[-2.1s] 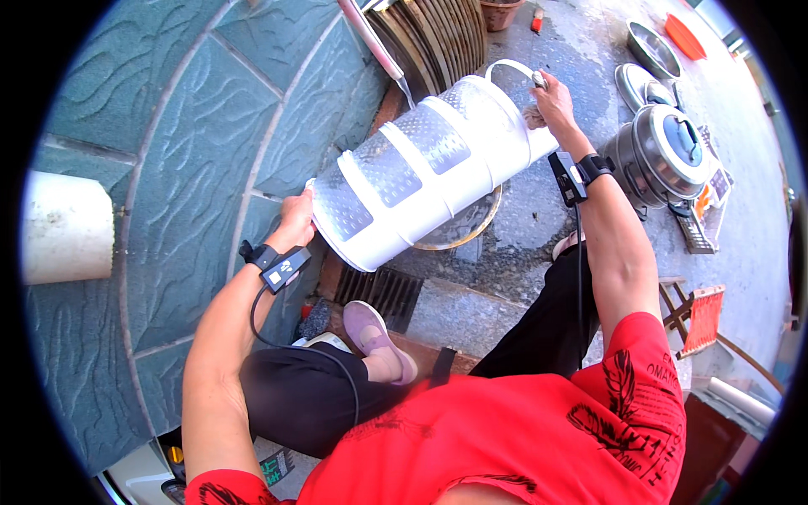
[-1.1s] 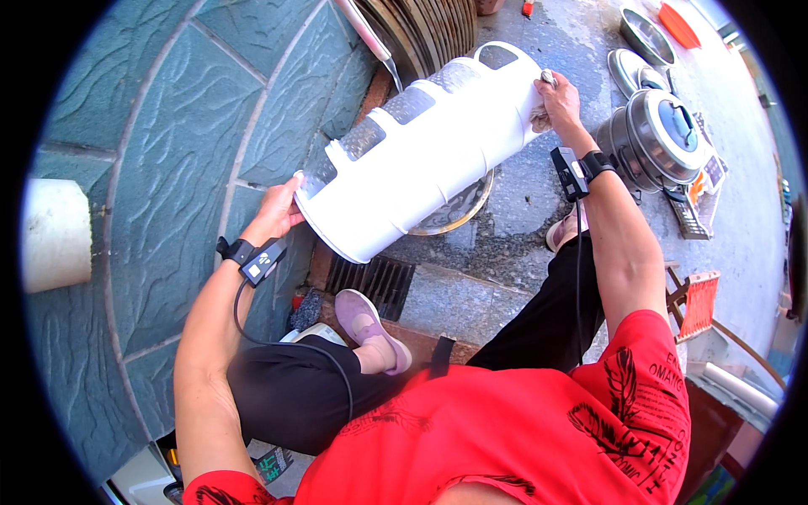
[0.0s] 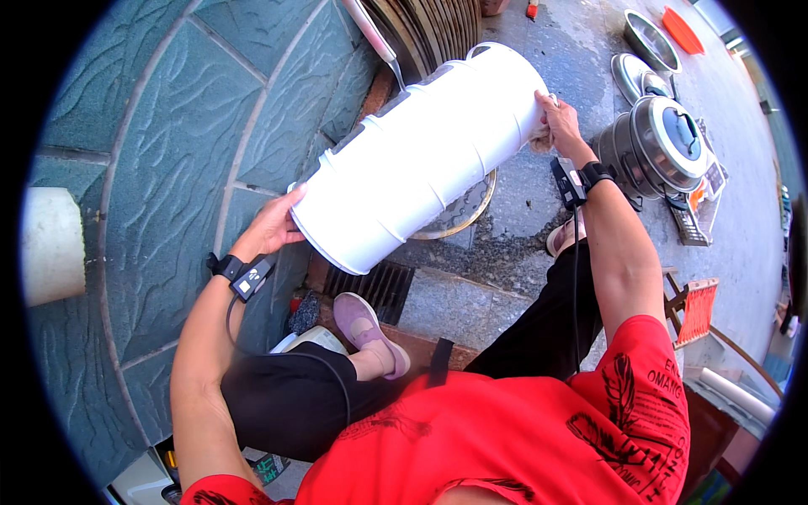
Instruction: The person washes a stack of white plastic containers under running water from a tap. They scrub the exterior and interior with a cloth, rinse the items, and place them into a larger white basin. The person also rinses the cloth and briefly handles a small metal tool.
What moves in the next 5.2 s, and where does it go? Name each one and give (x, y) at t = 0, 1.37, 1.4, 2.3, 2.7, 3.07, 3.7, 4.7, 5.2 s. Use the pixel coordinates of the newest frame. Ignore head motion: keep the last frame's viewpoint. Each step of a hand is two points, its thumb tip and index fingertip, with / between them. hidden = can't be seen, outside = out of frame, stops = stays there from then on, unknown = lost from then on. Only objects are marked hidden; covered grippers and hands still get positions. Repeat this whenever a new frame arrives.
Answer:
white tiered plastic container rack: (419, 157) (454, 111) (449, 112) (487, 79) (480, 81) (470, 99) (441, 127) (458, 130) (444, 149)
small grey-beige cloth: (542, 138) (577, 130) (572, 130) (604, 139) (598, 137) (591, 132) (563, 138) (585, 133) (568, 144)
left hand: (301, 185)/(312, 198) (314, 155)/(312, 152) (312, 156)/(310, 151) (343, 108)/(343, 101) (334, 110)/(332, 103) (328, 144)/(329, 146) (302, 178)/(319, 185) (324, 183)/(343, 194) (339, 240)/(345, 237)
right hand: (535, 96)/(538, 108) (608, 93)/(593, 96) (606, 96)/(591, 94) (634, 114)/(631, 117) (628, 111)/(623, 113) (617, 101)/(609, 99) (588, 103)/(576, 103) (606, 94)/(602, 107) (591, 106)/(580, 103)

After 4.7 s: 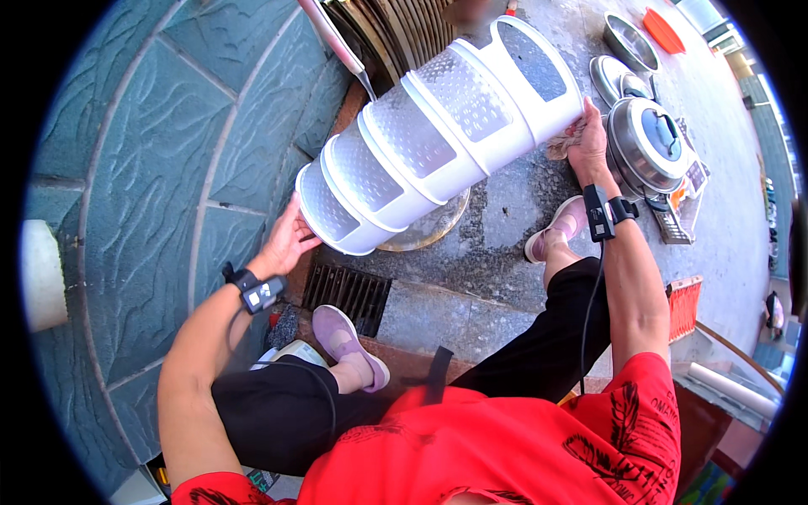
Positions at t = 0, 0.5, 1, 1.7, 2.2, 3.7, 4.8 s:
white tiered plastic container rack: (432, 141) (418, 161) (388, 176) (383, 182) (385, 169) (376, 172) (379, 163)
small grey-beige cloth: (563, 140) (546, 151) (520, 157) (527, 151) (519, 140) (396, 182) (430, 101)
left hand: (300, 197)/(319, 208) (314, 255)/(321, 251) (304, 271)/(309, 270) (274, 230)/(295, 244) (301, 249)/(310, 261) (296, 232)/(305, 244) (297, 223)/(308, 236)
right hand: (585, 100)/(580, 113) (569, 112)/(558, 110) (532, 114)/(518, 123) (517, 100)/(517, 104) (535, 98)/(525, 102) (398, 191)/(401, 188) (432, 101)/(432, 100)

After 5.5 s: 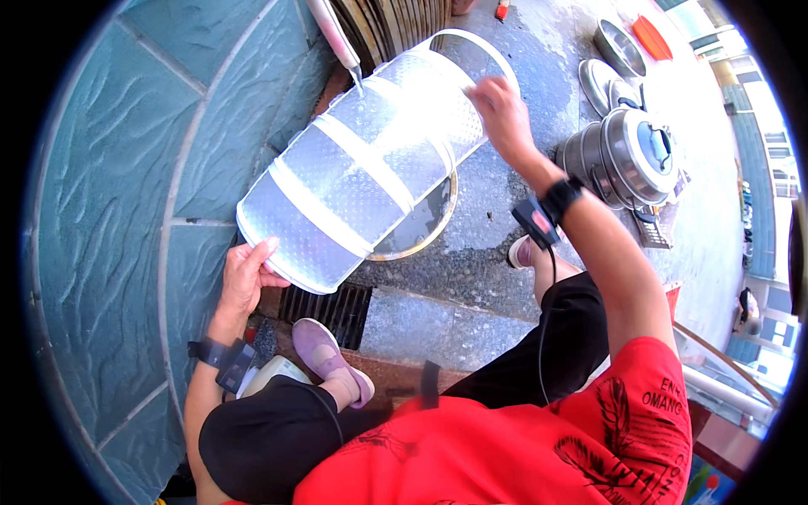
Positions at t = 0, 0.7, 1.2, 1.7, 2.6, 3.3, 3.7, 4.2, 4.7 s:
white tiered plastic container rack: (369, 162) (383, 179) (375, 191) (371, 195) (369, 191) (365, 186) (362, 189) (362, 191) (362, 199)
small grey-beige cloth: (470, 92) (542, 144) (515, 132) (422, 95) (450, 178) (452, 178) (420, 69) (364, 122) (364, 160)
left hand: (270, 240)/(282, 251) (264, 249)/(288, 262) (269, 271)/(283, 282) (276, 287)/(291, 296) (251, 259)/(267, 265) (247, 254)/(262, 259) (254, 258)/(271, 265) (257, 258)/(274, 267) (265, 262)/(280, 274)
right hand: (475, 98)/(473, 96) (533, 108)/(530, 95) (509, 91)/(509, 90) (422, 91)/(433, 81) (448, 174)/(453, 172) (454, 179)/(454, 175) (428, 72)/(426, 68) (376, 120)/(370, 119) (313, 209)/(308, 206)

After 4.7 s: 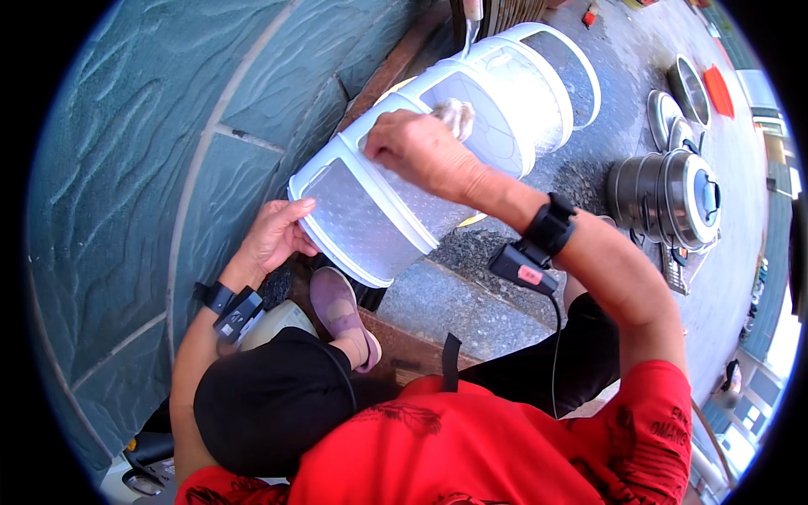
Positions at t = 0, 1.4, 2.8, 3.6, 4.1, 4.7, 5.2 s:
small grey-beige cloth: (452, 119) (385, 113) hidden hidden (296, 204) (426, 252) (433, 252)
left hand: (308, 200)/(320, 217) (311, 187)/(326, 199) (312, 180)/(324, 196) (299, 167)/(319, 181) (307, 188)/(330, 197) (309, 177)/(325, 196) (303, 172)/(318, 184)
right hand: (382, 155)/(377, 150) (392, 121)/(388, 115) (360, 164)/(346, 153) (416, 280)/(409, 271) (301, 203)/(310, 197) (394, 191)/(396, 185) (429, 240)/(425, 237)

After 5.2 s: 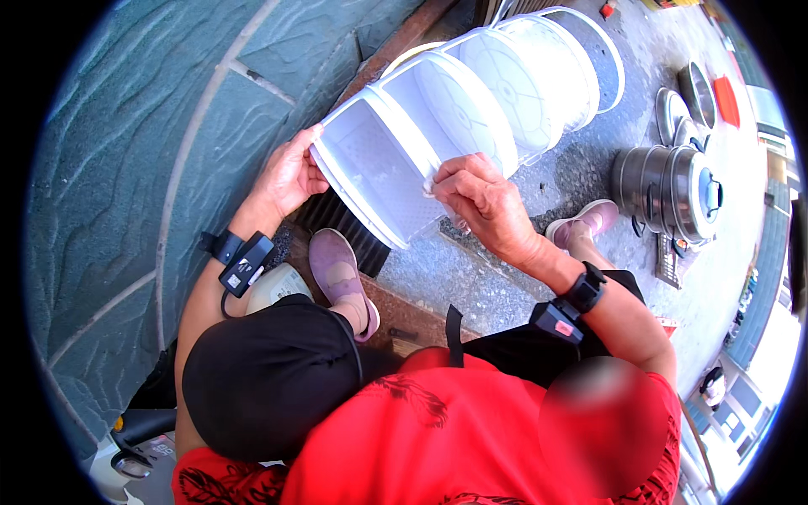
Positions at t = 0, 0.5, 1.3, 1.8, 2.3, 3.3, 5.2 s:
white tiered plastic container rack: (457, 121) (455, 120) (452, 114) (467, 119) (458, 116) (477, 139) (466, 116)
small grey-beige cloth: (452, 212) (483, 120) (526, 98) (573, 66) (608, 64) (598, 78) (609, 146)
left hand: (314, 126)/(327, 139) (311, 125)/(325, 133) (305, 125)/(321, 130) (314, 131)/(328, 140) (303, 135)/(318, 142) (312, 154)/(325, 175) (312, 118)/(320, 136)
right hand: (449, 199)/(446, 196) (471, 83)/(469, 66) (520, 60)/(509, 47) (580, 34)/(569, 24) (625, 56)/(624, 45) (592, 48)/(598, 66) (616, 140)/(608, 135)

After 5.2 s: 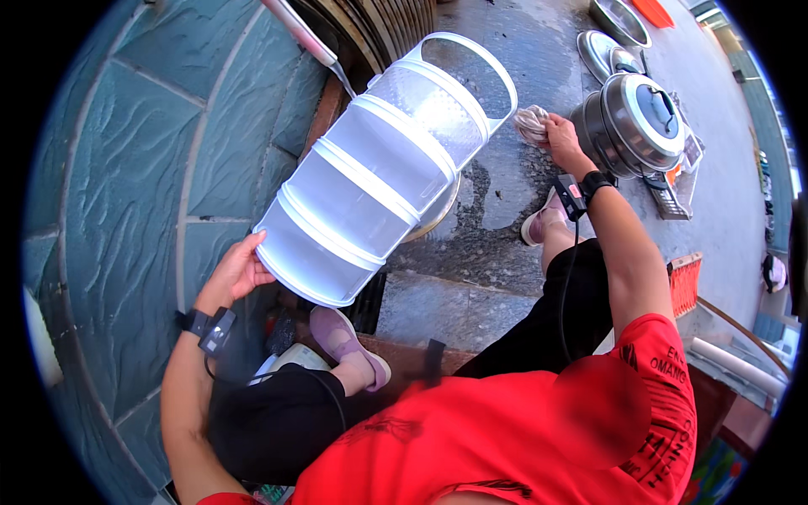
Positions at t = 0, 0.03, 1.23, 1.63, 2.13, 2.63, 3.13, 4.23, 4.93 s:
white tiered plastic container rack: (379, 174) (378, 174) (395, 130) (403, 100) (407, 78) (428, 61) (454, 44) (435, 73) (415, 102)
small grey-beige cloth: (532, 125) (531, 125) (498, 75) (510, 62) (514, 61) (541, 64) (570, 62) (559, 89) (531, 111)
left hand: (261, 231)/(275, 240) (260, 231)/(274, 241) (267, 184)/(274, 186) (279, 159)/(283, 162) (286, 149)/(291, 153) (299, 132)/(302, 134) (323, 117)/(321, 118) (302, 112)/(292, 107) (290, 115)/(281, 117)
right hand: (534, 116)/(526, 115) (533, 114)/(525, 114) (502, 59)/(494, 55) (513, 43)/(511, 38) (517, 30)/(515, 23) (544, 27)/(541, 17) (572, 22)/(567, 10) (572, 50)/(572, 42) (542, 76)/(542, 70)

